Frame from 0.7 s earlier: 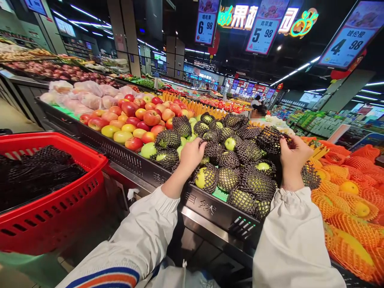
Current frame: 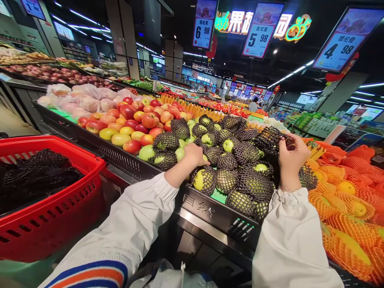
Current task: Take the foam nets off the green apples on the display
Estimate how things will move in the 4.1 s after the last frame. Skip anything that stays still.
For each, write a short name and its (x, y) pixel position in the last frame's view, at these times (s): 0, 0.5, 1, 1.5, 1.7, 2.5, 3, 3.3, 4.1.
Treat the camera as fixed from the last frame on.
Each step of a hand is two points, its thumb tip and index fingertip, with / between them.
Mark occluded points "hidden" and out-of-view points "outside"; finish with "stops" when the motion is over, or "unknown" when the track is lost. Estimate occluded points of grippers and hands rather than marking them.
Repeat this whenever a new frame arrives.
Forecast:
green apple: (181, 154) (199, 143) (228, 128) (232, 142) (231, 143) (230, 136) (235, 143) (235, 146) (234, 133)
black foam net: (271, 142) (274, 143) (259, 145) (245, 148) (248, 146) (248, 145) (247, 145) (246, 146) (228, 132)
left hand: (210, 165)/(199, 155) (204, 143)/(193, 142) (230, 121)/(230, 126) (232, 153)/(233, 139) (231, 155)/(233, 141) (237, 140)/(232, 137) (238, 153)/(241, 142) (237, 153)/(241, 151) (231, 140)/(237, 134)
right hand: (282, 139)/(284, 134) (284, 146)/(288, 135) (266, 146)/(262, 139) (252, 149)/(248, 142) (252, 147)/(253, 140) (249, 143)/(246, 145) (237, 158)/(245, 137) (234, 160)/(243, 136) (241, 147)/(245, 139)

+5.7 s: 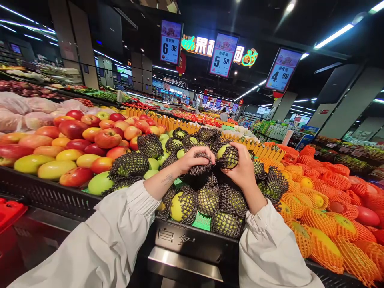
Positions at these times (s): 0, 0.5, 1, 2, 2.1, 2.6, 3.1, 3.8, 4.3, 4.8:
green apple: (226, 156) (225, 158) (224, 163) (219, 168) (219, 168) (214, 155) (178, 177) (177, 179) stops
black foam net: (230, 158) (228, 161) (221, 159) (219, 160) (220, 159) (212, 147) (182, 169) (182, 172) (188, 179) (188, 179)
black foam net: (200, 164) (200, 171) (197, 165) (199, 158) (198, 156) (169, 133) (171, 132) (175, 131) (203, 145) (206, 149)
left hand: (212, 163)/(212, 159) (211, 177)/(215, 169) (210, 167)/(204, 161) (204, 158)/(210, 143) (203, 157)/(209, 141) (168, 124)/(157, 120) (171, 125)/(160, 120) (173, 124)/(167, 123) (205, 148)/(201, 140) (202, 147)/(200, 140)
right hand: (224, 165)/(229, 146) (222, 166)/(225, 149) (213, 171)/(222, 150) (212, 178)/(215, 145) (212, 177)/(212, 150) (203, 165)/(212, 140) (173, 190)/(180, 171) (177, 194)/(179, 170) (201, 154)/(208, 139) (207, 155)/(211, 155)

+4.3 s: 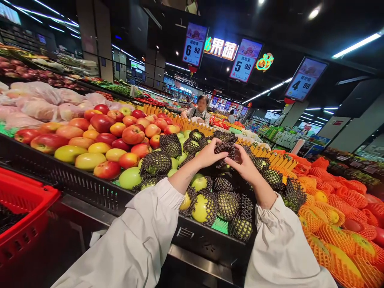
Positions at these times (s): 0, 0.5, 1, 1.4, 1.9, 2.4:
black foam net: (225, 150) (228, 154) (238, 155) (230, 156) (224, 154) (225, 154)
left hand: (227, 153)/(223, 145) (224, 152)/(221, 145) (225, 158)/(221, 163) (225, 158)/(222, 152) (216, 152)/(217, 156) (214, 148)/(212, 154)
right hand: (224, 159)/(229, 145) (229, 160)/(231, 160) (243, 156)/(245, 155) (233, 159)/(232, 152) (233, 164)/(236, 156) (224, 166)/(234, 165)

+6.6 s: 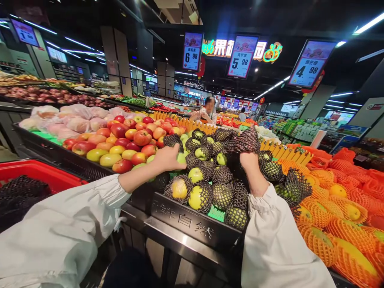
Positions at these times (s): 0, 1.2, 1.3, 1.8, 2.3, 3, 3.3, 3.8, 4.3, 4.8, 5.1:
black foam net: hidden hidden (234, 154) (212, 146) (211, 147) (224, 148) (221, 149) (205, 143) stops
green apple: (180, 159) (222, 151) (220, 151) (212, 146) (212, 147) (223, 148) (221, 149) (205, 143) stops
green apple in black net: hidden hidden hidden hidden hidden hidden hidden (247, 147) (248, 146) (264, 146) (263, 147)
left hand: (187, 165)/(179, 152) (227, 158)/(227, 143) (227, 158)/(225, 144) (202, 134)/(208, 135) (205, 132)/(216, 135) (220, 144)/(224, 142) (217, 142)/(221, 141) (203, 131)/(208, 133) stops

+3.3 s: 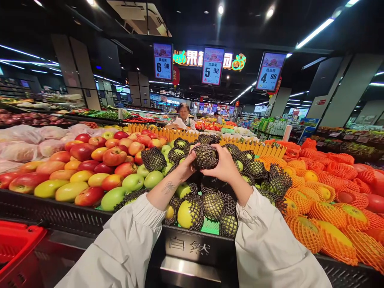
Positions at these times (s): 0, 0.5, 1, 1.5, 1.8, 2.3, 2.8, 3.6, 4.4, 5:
black foam net: (205, 157) (189, 153) (191, 153) (191, 152) (192, 153) (192, 153) (192, 153) (187, 148) (170, 171) (153, 159)
green apple: (205, 157) (189, 153) (191, 153) (191, 152) (192, 153) (192, 153) (192, 153) (187, 148) (167, 173) (153, 160)
green apple in black net: hidden (230, 151) (231, 150) (245, 148) (245, 149) (249, 153) (253, 156) (253, 156) hidden hidden
black foam net: hidden hidden hidden (224, 152) (224, 152) (224, 152) (223, 152) (230, 148) (233, 149) (239, 142)
left hand: (200, 151)/(204, 149) (184, 141)/(190, 142) (185, 142)/(190, 143) (184, 143)/(191, 143) (185, 143)/(191, 143) (185, 143)/(191, 144) (186, 143)/(191, 144) (179, 144)/(182, 142) (170, 185)/(164, 165) (122, 183)/(127, 180)
right hand: (202, 172)/(208, 149) (230, 149)/(239, 139) (227, 157)/(233, 142) (238, 151)/(254, 142) (237, 153)/(252, 149) (240, 158)/(259, 151) (222, 155)/(226, 150) (234, 150)/(234, 140) (235, 151)/(233, 145) (241, 146)/(244, 139)

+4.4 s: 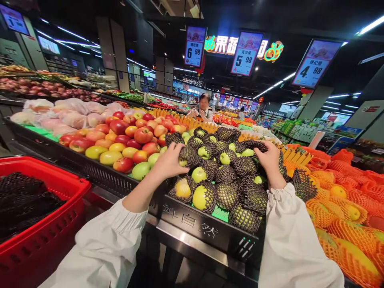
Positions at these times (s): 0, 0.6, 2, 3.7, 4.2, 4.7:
black foam net: (189, 157) (175, 143) stops
green apple: (186, 158) (175, 144) stops
black foam net: (254, 146) (263, 141) outside outside outside outside
green apple: (154, 159) (154, 159) (129, 168) outside outside outside
left hand: (189, 169)/(186, 150) (148, 160)/(151, 158) (131, 174)/(120, 157) (186, 287)/(188, 287) outside outside
right hand: (257, 148)/(255, 143) (265, 144)/(269, 138) outside outside outside outside

